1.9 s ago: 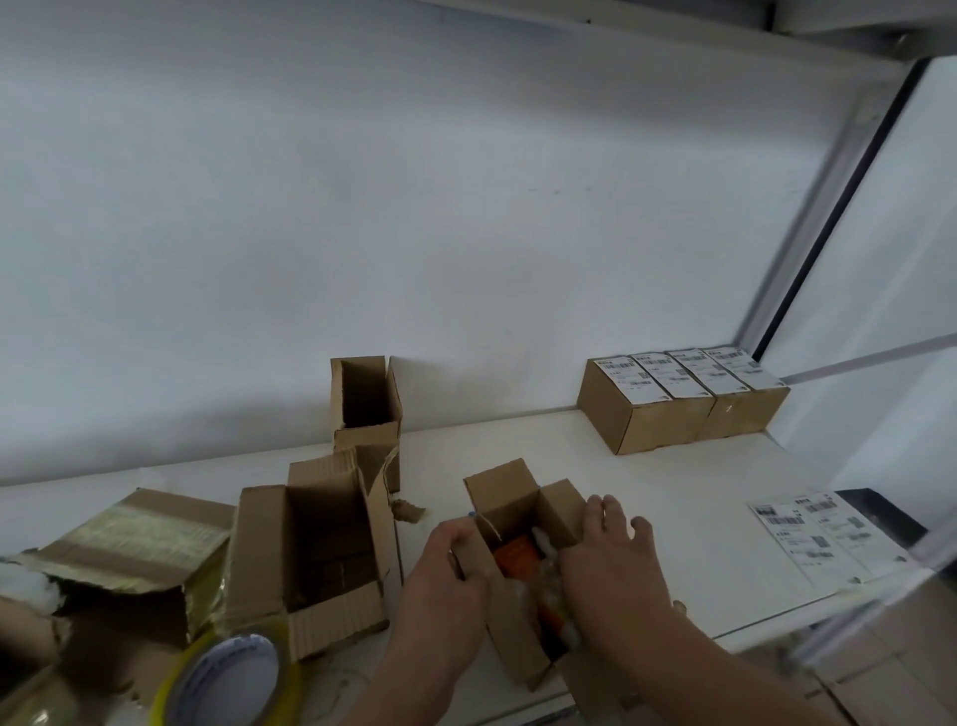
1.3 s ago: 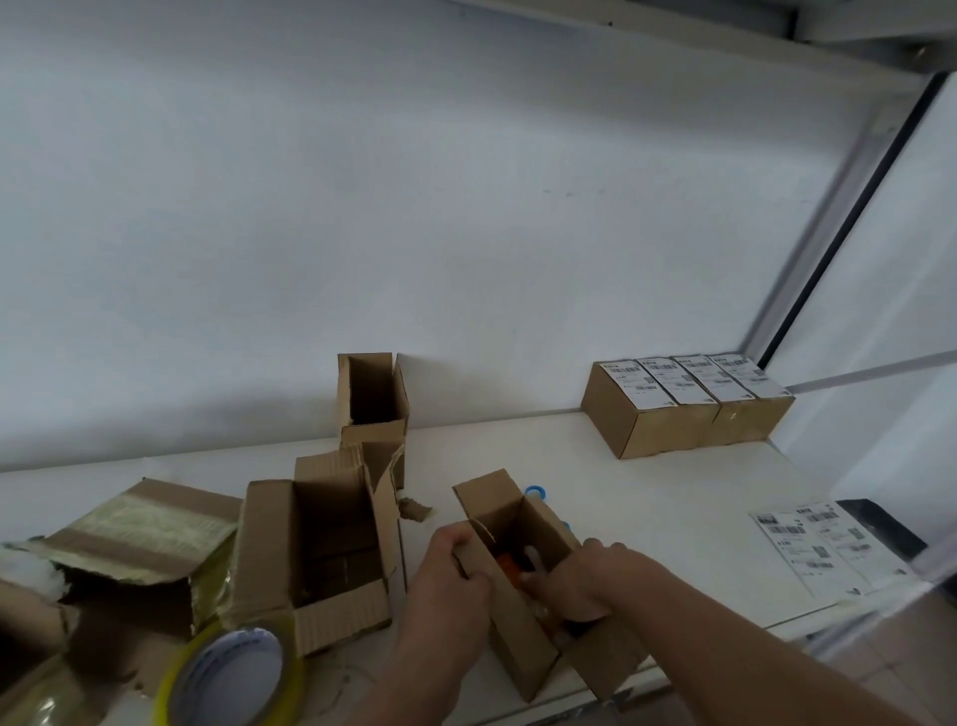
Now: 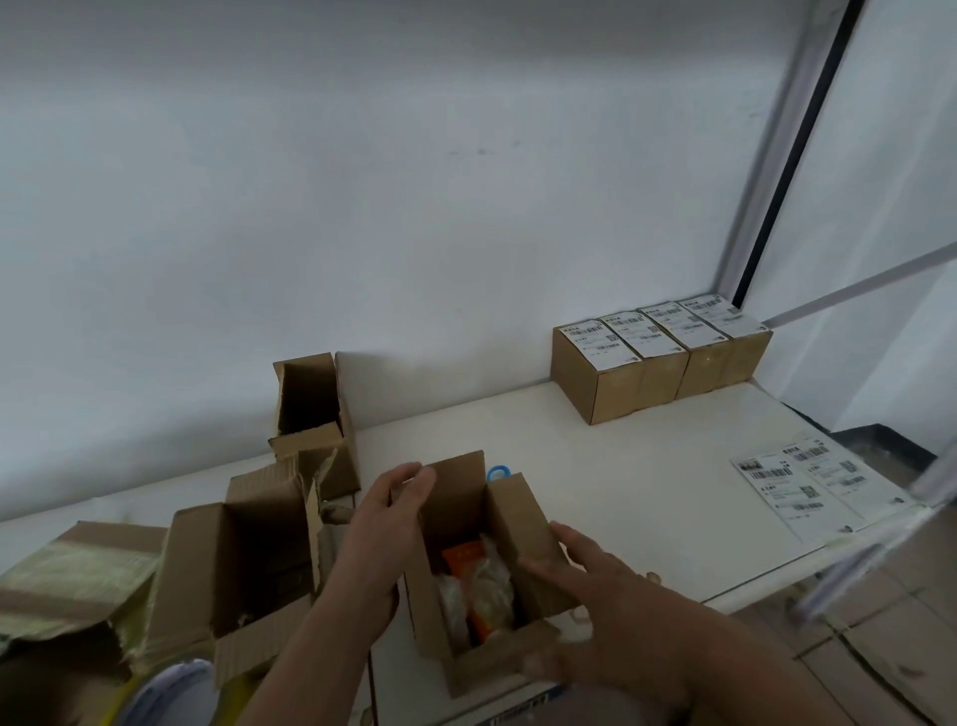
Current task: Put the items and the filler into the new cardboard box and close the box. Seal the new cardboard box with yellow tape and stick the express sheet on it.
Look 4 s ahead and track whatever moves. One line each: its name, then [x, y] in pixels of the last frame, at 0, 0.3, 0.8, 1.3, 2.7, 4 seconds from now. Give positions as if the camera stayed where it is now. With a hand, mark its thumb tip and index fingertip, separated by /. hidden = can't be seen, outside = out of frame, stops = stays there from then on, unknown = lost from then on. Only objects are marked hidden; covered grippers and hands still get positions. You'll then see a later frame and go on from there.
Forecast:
small new cardboard box: [478, 581] [484, 593] [479, 593] [469, 598] [440, 617] [437, 611]
yellow tape roll: [172, 699] [172, 699] [172, 699] [172, 699] [172, 699] outside
worn cardboard box with taped flap: [67, 621] [67, 621] [67, 621] [67, 621] [67, 621] [85, 663]
left hand: [427, 470]/[426, 461] [390, 456]/[440, 502] [433, 470]/[443, 474] [445, 493]/[431, 472] [384, 544]/[388, 525] outside
right hand: [522, 667]/[511, 551] [500, 598]/[530, 494] [482, 580]/[503, 485] [442, 653]/[467, 541] [421, 596]/[449, 525] outside

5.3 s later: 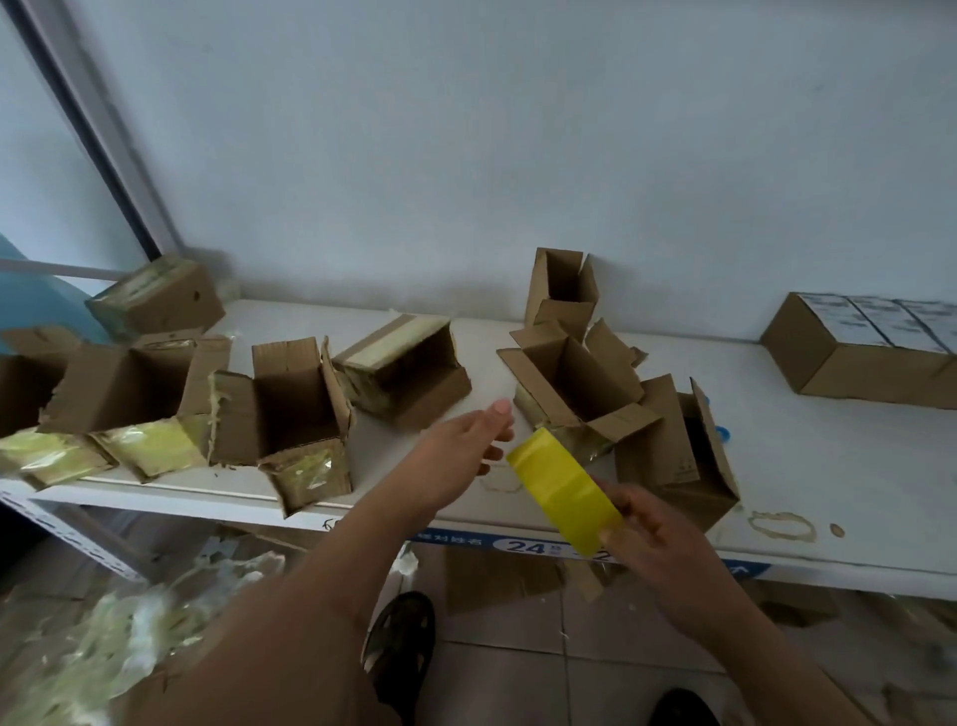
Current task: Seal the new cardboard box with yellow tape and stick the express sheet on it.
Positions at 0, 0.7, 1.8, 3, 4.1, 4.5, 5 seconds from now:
yellow tape roll: [565, 491] [581, 477] [646, 477] [690, 579] [778, 454] [735, 461] [717, 429]
open cardboard box with spread flaps: [576, 392] [576, 392] [576, 392] [576, 392] [576, 392] [571, 364] [555, 370]
left hand: [502, 399]/[518, 422] [548, 404]/[576, 460] [609, 411]/[628, 451] [662, 487]/[690, 499] [708, 357]/[700, 354] [676, 375]/[653, 372] [646, 365]/[638, 374]
right hand: [589, 518]/[576, 488] [623, 485]/[603, 466] [678, 473]/[647, 450] [723, 520]/[659, 503] [799, 397]/[770, 419] [740, 392]/[725, 426] [709, 371]/[722, 401]

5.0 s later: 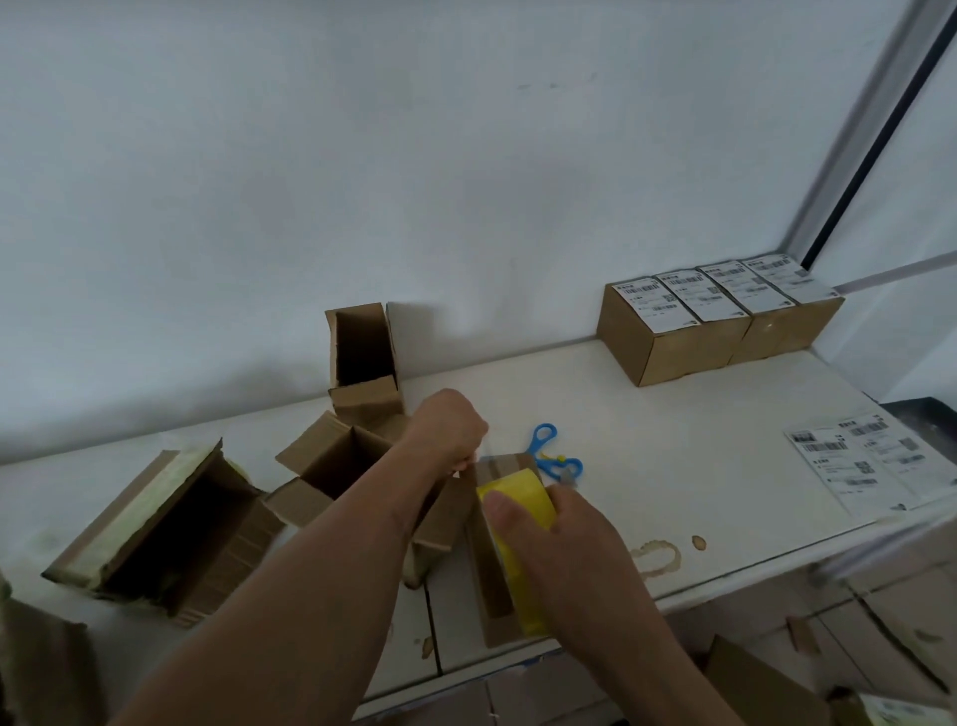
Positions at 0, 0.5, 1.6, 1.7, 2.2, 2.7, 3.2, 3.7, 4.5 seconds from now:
small new cardboard box: [496, 546] [496, 546] [496, 546] [496, 546] [502, 565] [521, 570] [542, 586] [530, 568] [523, 533]
yellow tape roll: [523, 546] [525, 535] [525, 532] [524, 535] [553, 590] [587, 704] [568, 709] outside [557, 699]
open cardboard box with spread flaps: [359, 479] [343, 476] [310, 503] [303, 503] [331, 519] stops
left hand: [472, 425]/[470, 434] [482, 411]/[483, 420] [499, 439]/[495, 444] [546, 434]/[535, 453] [543, 448]/[540, 437] [544, 450]/[521, 448] [570, 483]/[529, 472] [568, 531]/[530, 470] [575, 569]/[531, 482]
right hand: [496, 477]/[522, 506] [499, 466]/[518, 498] [499, 463]/[513, 496] [498, 463]/[513, 499] [535, 511]/[543, 537] [561, 618]/[569, 639] [558, 643]/[558, 656] [552, 674]/[538, 673] [544, 653]/[543, 662]

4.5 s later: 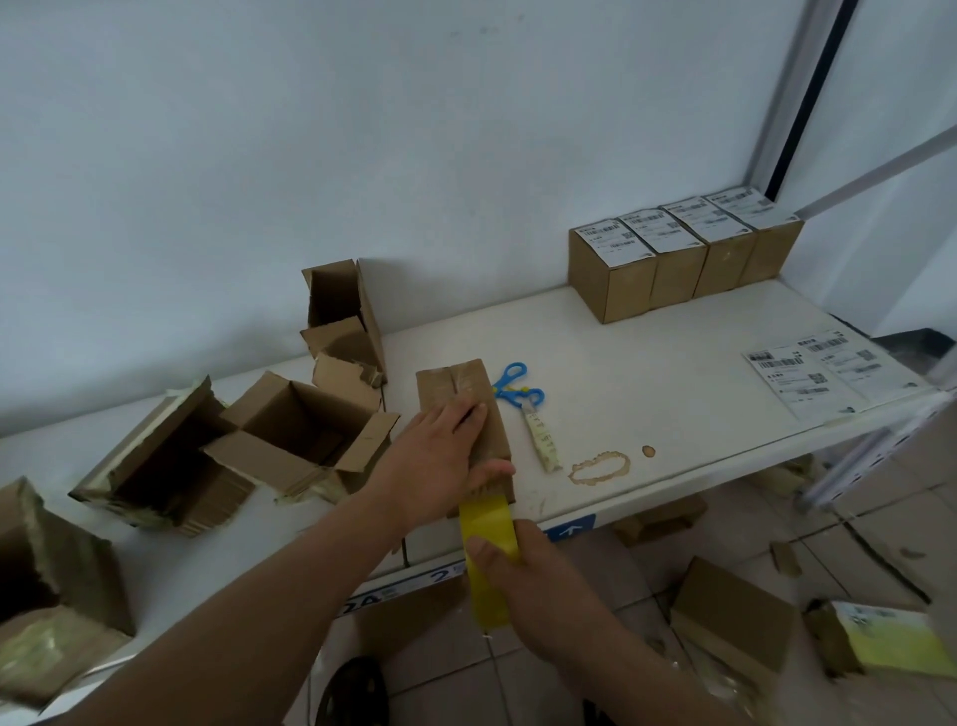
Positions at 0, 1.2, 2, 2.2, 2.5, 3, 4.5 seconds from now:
small new cardboard box: [467, 434] [454, 411] [454, 411] [454, 411] [454, 411] [454, 411] [446, 415]
yellow tape roll: [490, 561] [491, 543] [487, 543] [488, 544] [489, 544] [493, 542] [468, 562]
tape-wrapped utility knife: [540, 436] [540, 436] [535, 425] [550, 418] [535, 414] [501, 452] hidden
left hand: [512, 461]/[483, 399] [455, 437]/[440, 451] [476, 477]/[480, 482] [471, 476]/[479, 482] [474, 479]/[477, 482] [480, 475]/[480, 478] [461, 488]/[469, 491]
right hand: [478, 523]/[482, 535] [497, 458]/[491, 479] [524, 435]/[546, 424] [559, 420]/[562, 432] [532, 412]/[524, 410] [493, 440]/[479, 429] [442, 442]/[447, 409]

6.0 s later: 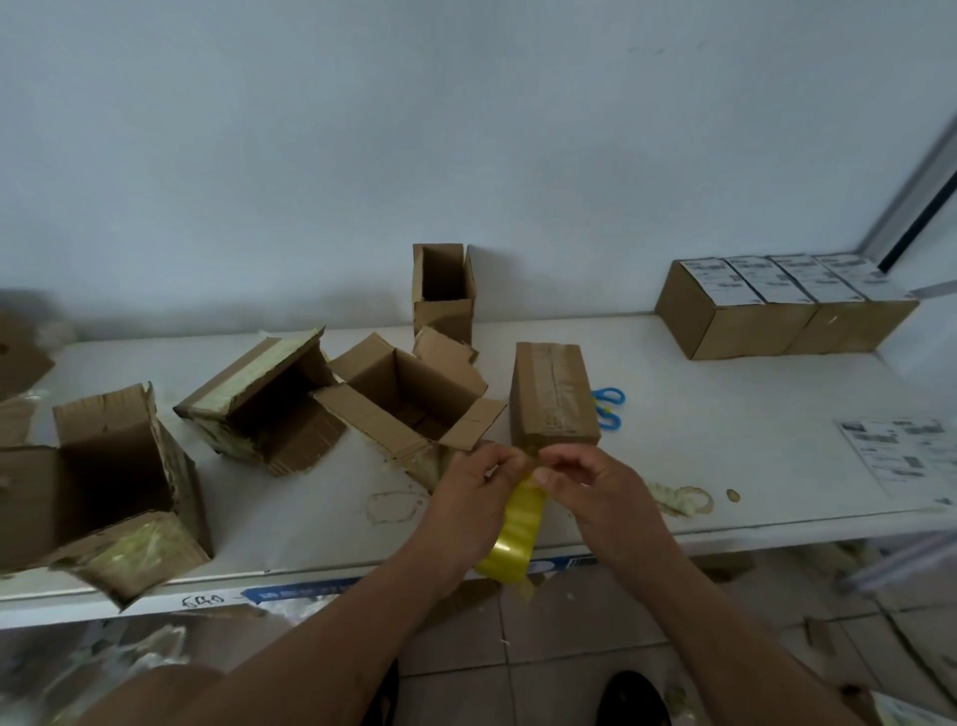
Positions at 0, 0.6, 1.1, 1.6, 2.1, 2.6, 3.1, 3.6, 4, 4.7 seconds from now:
small new cardboard box: [553, 401] [553, 401] [553, 401] [553, 401] [553, 401] [559, 402] [555, 407] [557, 431] stops
yellow tape roll: [513, 531] [522, 531] [521, 530] [512, 526] [401, 478] [412, 488] stops
open cardboard box with spread flaps: [411, 407] [411, 407] [411, 407] [411, 407] [363, 383] stops
worn cardboard box with taped flap: [262, 404] [262, 404] [262, 404] [262, 404] [241, 391] stops
left hand: [517, 450]/[531, 460] [535, 468]/[546, 448] [530, 460]/[530, 459] [525, 454]/[525, 456] [470, 460]/[469, 451] [517, 331]/[501, 322] [549, 354]/[531, 344] [559, 357]/[552, 361] [547, 352]/[542, 364] [748, 422]/[728, 414]
right hand: [538, 467]/[538, 452] [547, 461]/[538, 473] [541, 465]/[540, 461] [537, 465]/[533, 469] [568, 439]/[580, 416] [538, 443]/[596, 368] [534, 453]/[581, 378] [572, 409]/[577, 412] [573, 416]/[576, 419] [796, 431]/[794, 440]

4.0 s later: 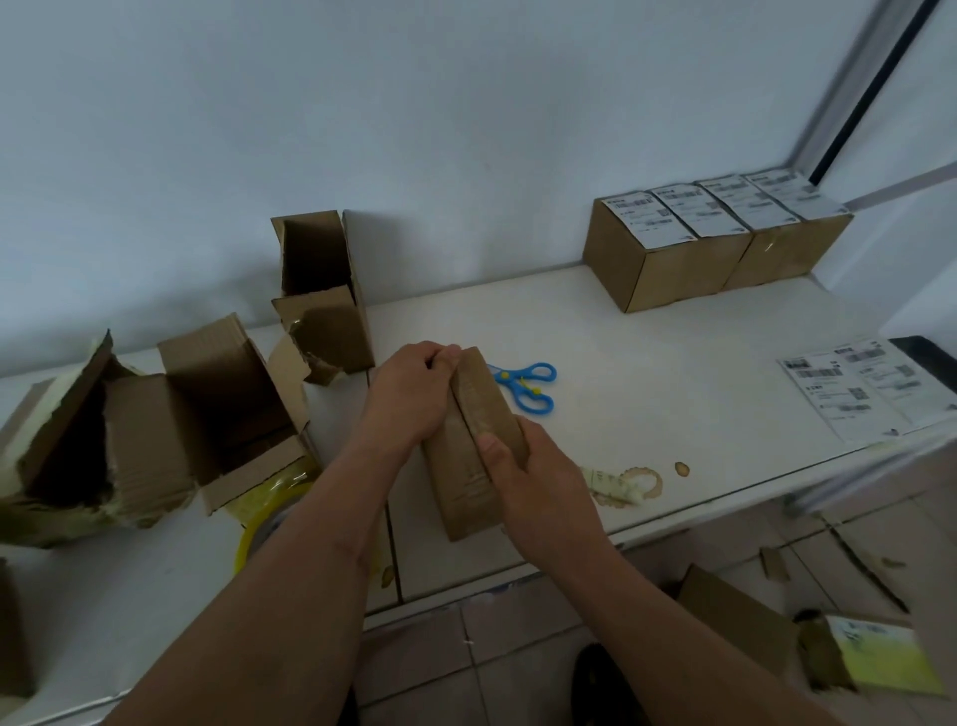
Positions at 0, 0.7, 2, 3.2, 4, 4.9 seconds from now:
white express label sheet: [839, 395] [839, 395] [832, 399] [538, 392] [466, 411] [471, 409]
left hand: [451, 338]/[452, 351] [692, 393]/[669, 383] [780, 420]/[751, 409] [499, 446]/[484, 448] [449, 426]/[428, 422] [455, 418]/[428, 420]
right hand: [486, 422]/[496, 416] [744, 391]/[741, 399] [823, 422]/[870, 423] [578, 389]/[577, 401] [495, 393]/[501, 411] [502, 397]/[505, 410]

